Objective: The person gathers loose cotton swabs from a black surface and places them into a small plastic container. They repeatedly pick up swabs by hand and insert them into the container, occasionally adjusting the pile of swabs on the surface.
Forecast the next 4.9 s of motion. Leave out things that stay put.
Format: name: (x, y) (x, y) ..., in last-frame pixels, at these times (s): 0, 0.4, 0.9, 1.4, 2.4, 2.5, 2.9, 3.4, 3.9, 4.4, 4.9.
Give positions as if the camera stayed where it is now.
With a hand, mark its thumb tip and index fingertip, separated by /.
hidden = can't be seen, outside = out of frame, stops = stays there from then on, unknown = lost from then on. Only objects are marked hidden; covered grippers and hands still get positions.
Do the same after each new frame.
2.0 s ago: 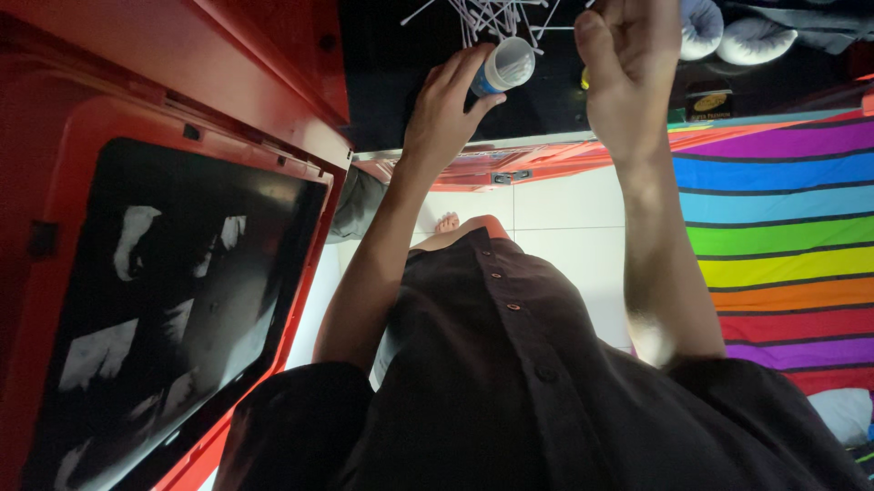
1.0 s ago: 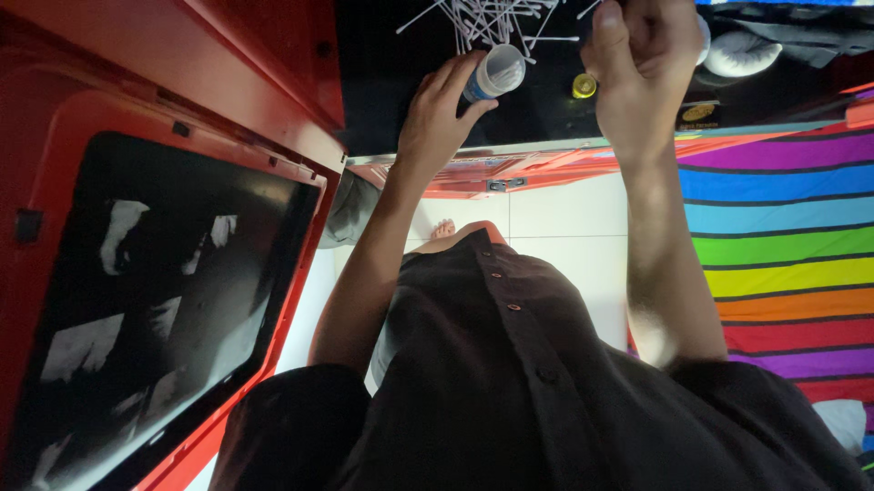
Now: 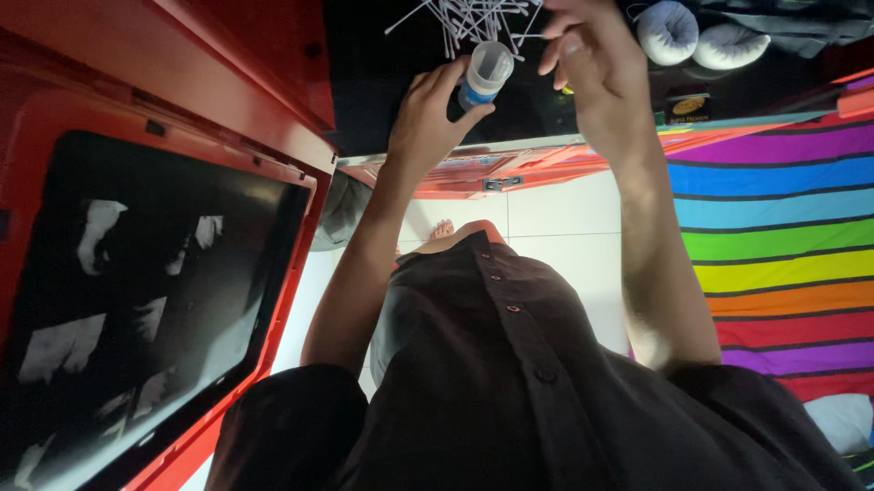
small clear plastic container with blue label: (485, 75) (483, 77) (475, 58) stops
bunch of white cotton swabs: (474, 19) (474, 19) (474, 19) (474, 19) (474, 19) (474, 19) (474, 19) (474, 19) (478, 11) (469, 12) outside
left hand: (491, 112)/(470, 59) (473, 95)/(463, 49) (476, 118)/(485, 100) (486, 107)/(499, 96) (497, 91)/(505, 97) (494, 77)/(504, 101) (503, 65)/(518, 61) (504, 17)/(516, 8) outside outside outside
right hand: (568, 40)/(552, 9) (497, 143)/(489, 128) (466, 199)/(466, 172) (470, 201)/(471, 175) (460, 199)/(462, 184) (461, 199)/(462, 181) (469, 181)/(471, 163) (492, 125)/(493, 111) (504, 2)/outside (496, 17)/outside (485, 22)/(455, 2)

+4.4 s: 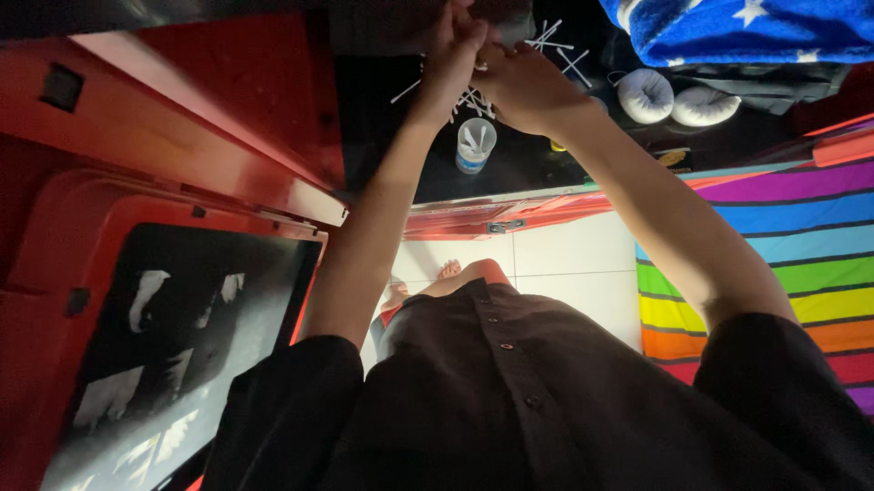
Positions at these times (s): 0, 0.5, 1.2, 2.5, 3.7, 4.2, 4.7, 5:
small clear plastic container with blue label: (474, 145) (474, 145) (474, 145) (474, 145) (461, 152) stops
bunch of white cotton swabs: (471, 100) (491, 59) (499, 58) (470, 94) (475, 83) stops
white cotton swab: hidden hidden hidden hidden hidden hidden (519, 95) (496, 131)
left hand: (479, 24)/(479, 11) (456, 21)/(474, 20) (466, 36)/(480, 23) (451, 30)/(470, 52) (485, 161)/(465, 127) stops
right hand: (495, 102)/(469, 80) (486, 107)/(459, 93) (503, 117)/(467, 97) (496, 109)/(465, 97) (492, 104)/(482, 73) (500, 107)/(495, 95) (516, 96)/(518, 98) (505, 131)/(505, 125)

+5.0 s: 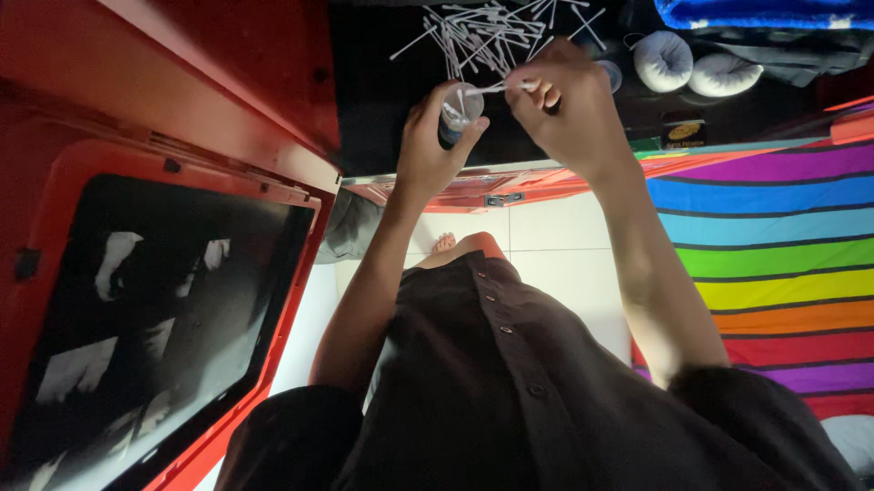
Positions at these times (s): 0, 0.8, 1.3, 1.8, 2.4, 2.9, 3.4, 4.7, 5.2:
small clear plastic container with blue label: (460, 110) (462, 114) (460, 115) (460, 114) (467, 111) (469, 116) (501, 112) (519, 100) (489, 90)
white cotton swab: hidden hidden hidden hidden hidden (574, 73) (590, 82) (576, 83) hidden
left hand: (484, 123)/(461, 85) (488, 129)/(463, 86) (485, 128)/(464, 92) (486, 125)/(463, 89) (494, 121)/(473, 84) (497, 127)/(481, 92) (529, 127)/(507, 86) (539, 111)/(516, 74) (524, 89)/(487, 70)
right hand: (510, 89)/(510, 82) (501, 108)/(524, 61) (521, 96)/(523, 92) (512, 95)/(522, 100) (526, 94)/(538, 87) (568, 83)/(572, 84) (625, 96)/(622, 87) (593, 78)/(588, 68) (595, 37)/(597, 16)

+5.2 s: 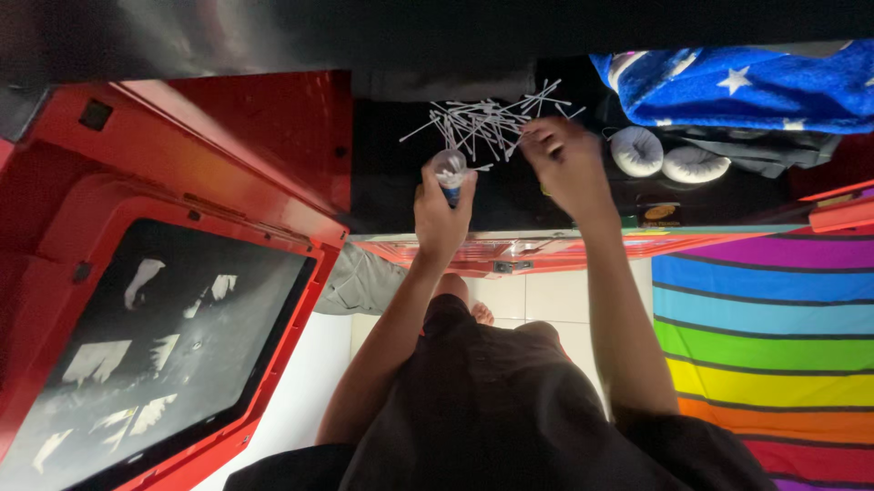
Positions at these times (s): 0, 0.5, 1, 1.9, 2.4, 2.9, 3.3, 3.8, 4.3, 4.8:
small clear plastic container with blue label: (449, 176) (428, 166) (432, 164) (468, 172) (457, 173) stops
bunch of white cotton swabs: (479, 124) (469, 117) (463, 113) (465, 113) (442, 118) (443, 109) (429, 120) (414, 131) (405, 150) (407, 163)
left hand: (473, 177)/(445, 161) (451, 164)/(426, 151) (457, 162)/(432, 150) (487, 192)/(456, 148) (404, 79)/(409, 68) (385, 56)/(404, 57) (405, 52)/(430, 51) (379, 92)/(390, 91) (359, 114)/(379, 129) (367, 116)/(376, 132)
right hand: (522, 141)/(524, 125) (459, 142)/(528, 85) (461, 137)/(492, 101) (485, 127)/(471, 103) (441, 85)/(446, 89) (452, 64)/(465, 61) (449, 89)/(449, 83) (435, 101)/(449, 96) (418, 131)/(427, 85) (445, 137)/(447, 127)

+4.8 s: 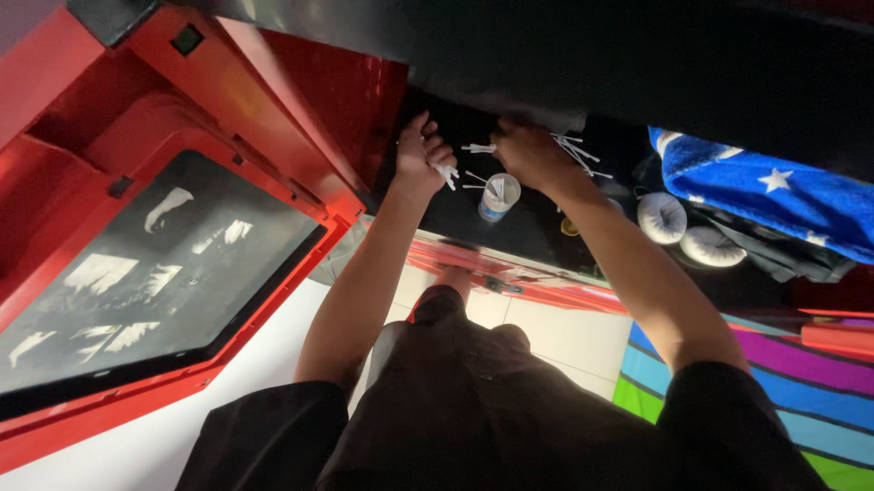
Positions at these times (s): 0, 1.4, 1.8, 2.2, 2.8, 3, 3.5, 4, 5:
bunch of white cotton swabs: (441, 168) (467, 151) (456, 136) (447, 146) (490, 136) (515, 140) (575, 150) (582, 176) (545, 190)
left hand: (423, 114)/(428, 132) (464, 102)/(460, 114) (447, 87)/(459, 111) (431, 88)/(438, 116) (483, 37)/(492, 70) (517, 45)/(530, 56) (573, 96)/(591, 111) (628, 136)/(605, 156) (550, 124)/(563, 173)
right hand: (496, 156)/(499, 147) (505, 111)/(531, 88) (485, 142)/(479, 128) (496, 114)/(505, 117) (518, 98)/(523, 94) (523, 106)/(524, 95) (634, 107)/(636, 102) (626, 124)/(591, 118) (572, 167)/(572, 143)

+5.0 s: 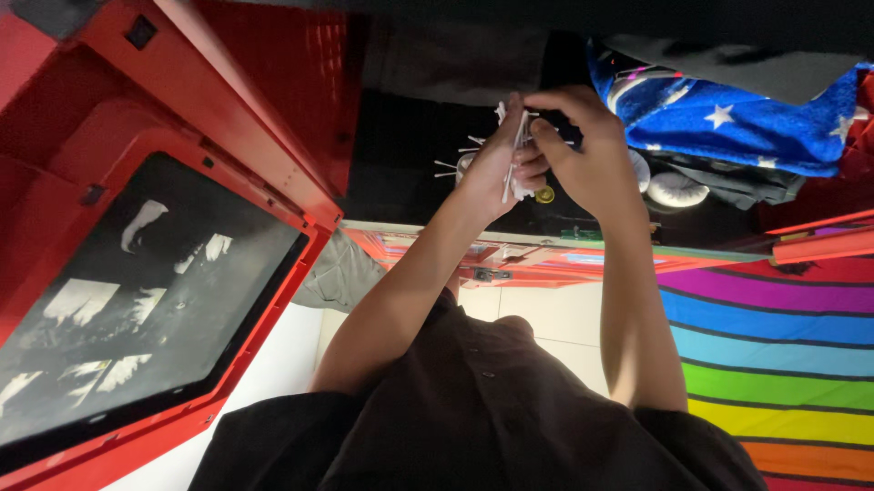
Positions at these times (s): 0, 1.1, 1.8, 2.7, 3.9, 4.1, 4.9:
bunch of white cotton swabs: (518, 153) (410, 197) (414, 201) (416, 200) (488, 216) (499, 225) (516, 231)
left hand: (512, 89)/(532, 135) (413, 165)/(416, 181) (420, 168)/(423, 185) (423, 168)/(425, 185) (520, 212)/(521, 205) (542, 218)/(544, 219) (555, 240)/(552, 230)
right hand: (539, 123)/(536, 100) (560, 240)/(561, 212) (558, 246)/(556, 227) (556, 247)/(552, 231) (564, 224)/(560, 216) (531, 246)/(533, 231) (546, 288)/(536, 251)

